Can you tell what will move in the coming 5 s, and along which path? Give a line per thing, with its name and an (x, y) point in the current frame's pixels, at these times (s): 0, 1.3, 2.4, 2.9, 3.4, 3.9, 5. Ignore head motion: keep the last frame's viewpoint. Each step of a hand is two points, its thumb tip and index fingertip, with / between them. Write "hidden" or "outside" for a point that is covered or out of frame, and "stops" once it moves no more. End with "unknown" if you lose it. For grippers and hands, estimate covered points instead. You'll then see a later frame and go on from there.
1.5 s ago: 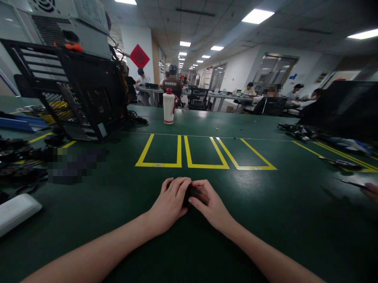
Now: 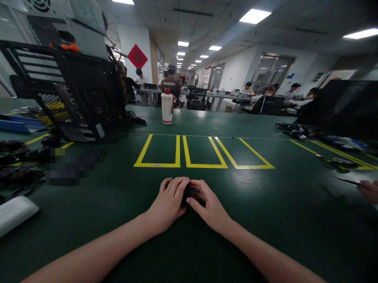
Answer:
black computer mouse: (185, 196) (185, 195) (185, 196) (185, 195) (188, 192) (185, 190) outside
left hand: (181, 204)/(191, 181) (181, 204)/(191, 181) (182, 204)/(191, 181) (182, 203)/(191, 181) (185, 199)/(188, 179) (188, 195)/(188, 175) unknown
right hand: (190, 199)/(187, 184) (190, 200)/(188, 184) (195, 203)/(190, 194) (194, 200)/(190, 192) (199, 196)/(193, 185) (195, 200)/(190, 190) outside/(176, 265)

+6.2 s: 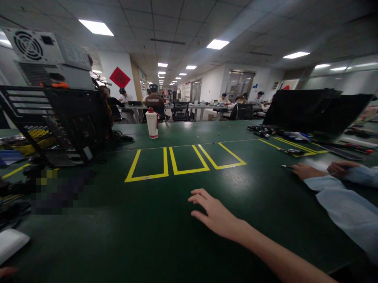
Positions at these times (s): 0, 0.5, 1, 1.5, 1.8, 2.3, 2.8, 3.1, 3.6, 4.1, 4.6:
black computer mouse: hidden hidden (121, 248) (172, 184) (169, 181) (170, 191) (171, 192) stops
right hand: (197, 215)/(190, 202) (204, 203)/(198, 196) (177, 221)/(173, 210) (176, 183)/(175, 182) (176, 182)/(176, 178) (178, 195)/(175, 184) (177, 191)/(175, 185) (177, 197)/(175, 187) (176, 194)/(174, 187) (175, 193)/(174, 187) (175, 193)/(175, 190)

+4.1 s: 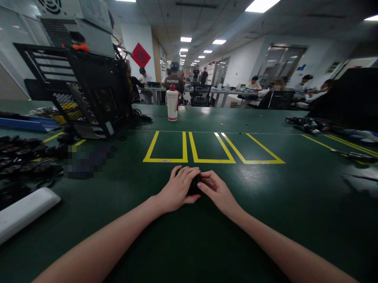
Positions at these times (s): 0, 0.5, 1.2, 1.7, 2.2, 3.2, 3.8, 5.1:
right hand: (200, 185)/(198, 178) (200, 185)/(200, 181) (200, 187)/(198, 176) (200, 186)/(199, 180) (198, 194)/(197, 184) stops

